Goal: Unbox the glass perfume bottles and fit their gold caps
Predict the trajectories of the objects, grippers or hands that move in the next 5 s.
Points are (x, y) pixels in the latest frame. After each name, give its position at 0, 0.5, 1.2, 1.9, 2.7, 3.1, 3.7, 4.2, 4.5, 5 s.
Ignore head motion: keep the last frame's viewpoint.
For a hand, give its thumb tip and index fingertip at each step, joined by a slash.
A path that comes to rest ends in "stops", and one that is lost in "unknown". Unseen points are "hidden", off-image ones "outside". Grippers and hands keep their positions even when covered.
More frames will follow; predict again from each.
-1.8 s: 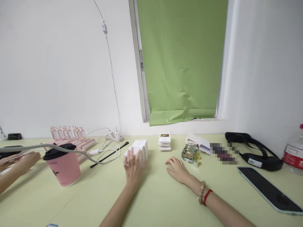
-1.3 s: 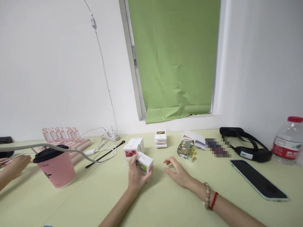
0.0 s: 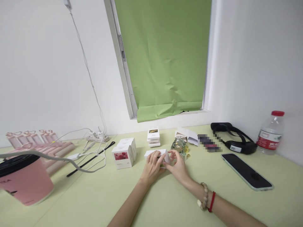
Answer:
left hand: (163, 163)/(165, 154) (164, 163)/(162, 151) (163, 161)/(161, 149) (161, 164)/(162, 151) (161, 161)/(159, 150) (162, 161)/(158, 153) (162, 163)/(161, 157) stops
right hand: (164, 162)/(168, 155) (163, 163)/(167, 157) (165, 162)/(166, 155) (164, 164)/(169, 154) (164, 170)/(162, 168) (166, 161)/(165, 162) (164, 165)/(166, 161) (163, 166)/(161, 164) (164, 168)/(162, 166) (166, 166)/(162, 161)

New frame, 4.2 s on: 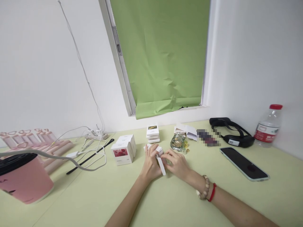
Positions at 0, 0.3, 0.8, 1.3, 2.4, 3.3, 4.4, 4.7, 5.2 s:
white perfume box with green flower picture: (155, 153) (155, 153) (155, 153) (155, 153) (149, 151) stops
round glass perfume bottle: hidden hidden hidden hidden (174, 154) (169, 157) stops
left hand: (163, 160)/(161, 152) (164, 161)/(161, 153) (164, 159)/(161, 152) (164, 158)/(161, 150) (154, 156)/(156, 143) (169, 160)/(168, 153) stops
right hand: (163, 161)/(161, 160) (163, 163)/(162, 161) (166, 161)/(162, 157) (169, 159)/(163, 157) (180, 145)/(176, 145) (167, 153)/(168, 150) stops

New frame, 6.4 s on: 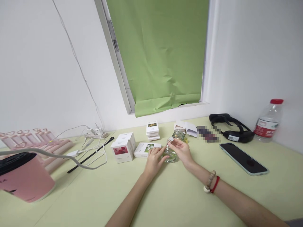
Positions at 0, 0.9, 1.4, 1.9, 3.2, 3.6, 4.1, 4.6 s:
round glass perfume bottle: (171, 154) (171, 152) (172, 153) (173, 155) (159, 155) (167, 159) (175, 145) (175, 143)
small clear bottle cap: (170, 140) (191, 140) (191, 142) (191, 142) hidden hidden hidden hidden
left hand: (168, 156)/(167, 148) (169, 157)/(168, 157) (171, 155)/(170, 147) (174, 159)/(171, 147) (164, 157)/(163, 152) (176, 170)/(168, 150) (179, 149)/(175, 140) (176, 144)/(173, 138)
right hand: (168, 144)/(169, 139) (191, 143)/(191, 140) (170, 146)/(168, 143) (169, 148)/(167, 146) (186, 143)/(190, 143) (187, 147)/(188, 147) stops

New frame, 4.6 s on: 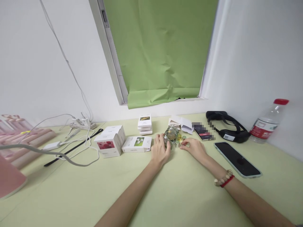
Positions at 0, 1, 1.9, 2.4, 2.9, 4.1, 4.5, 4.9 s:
white perfume box with green flower picture: (136, 144) (136, 144) (152, 149) stops
left hand: (168, 141)/(165, 135) (165, 148)/(162, 137) (155, 156)/(148, 144) stops
right hand: (181, 147)/(182, 145) (180, 147)/(182, 143) (184, 141)/(185, 146) (182, 150)/(182, 142) (184, 142)/(183, 144) (186, 144)/(186, 144) (186, 146)/(185, 143) (183, 147)/(184, 146)

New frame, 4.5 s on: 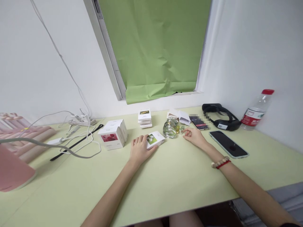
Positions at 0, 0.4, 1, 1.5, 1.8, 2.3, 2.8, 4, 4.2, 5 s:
right hand: (184, 136)/(183, 133) (181, 137)/(182, 135) (182, 134)/(180, 131) (184, 133)/(183, 127) (183, 133)/(181, 130) (185, 132)/(183, 129) (182, 133)/(181, 125) (183, 134)/(179, 131) (182, 134)/(179, 131) (185, 132)/(182, 127)

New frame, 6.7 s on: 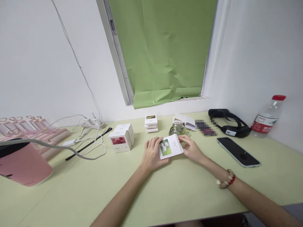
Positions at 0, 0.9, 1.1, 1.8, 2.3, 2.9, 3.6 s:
white perfume box with green flower picture: (169, 147) (165, 144) (162, 142) (162, 142) (164, 143) stops
white cardboard box insert: hidden (178, 137) (183, 131) (198, 122) (197, 126) (199, 118) (191, 124)
left hand: (167, 158)/(164, 139) (161, 152)/(158, 137) (160, 152)/(156, 136) (160, 151)/(156, 135) (161, 152)/(158, 136) stops
right hand: (178, 148)/(174, 140) (184, 136)/(184, 135) (198, 128)/(197, 127) (211, 123)/(210, 123) (211, 123)/(209, 121) (207, 125)/(205, 119) (196, 130)/(197, 123)

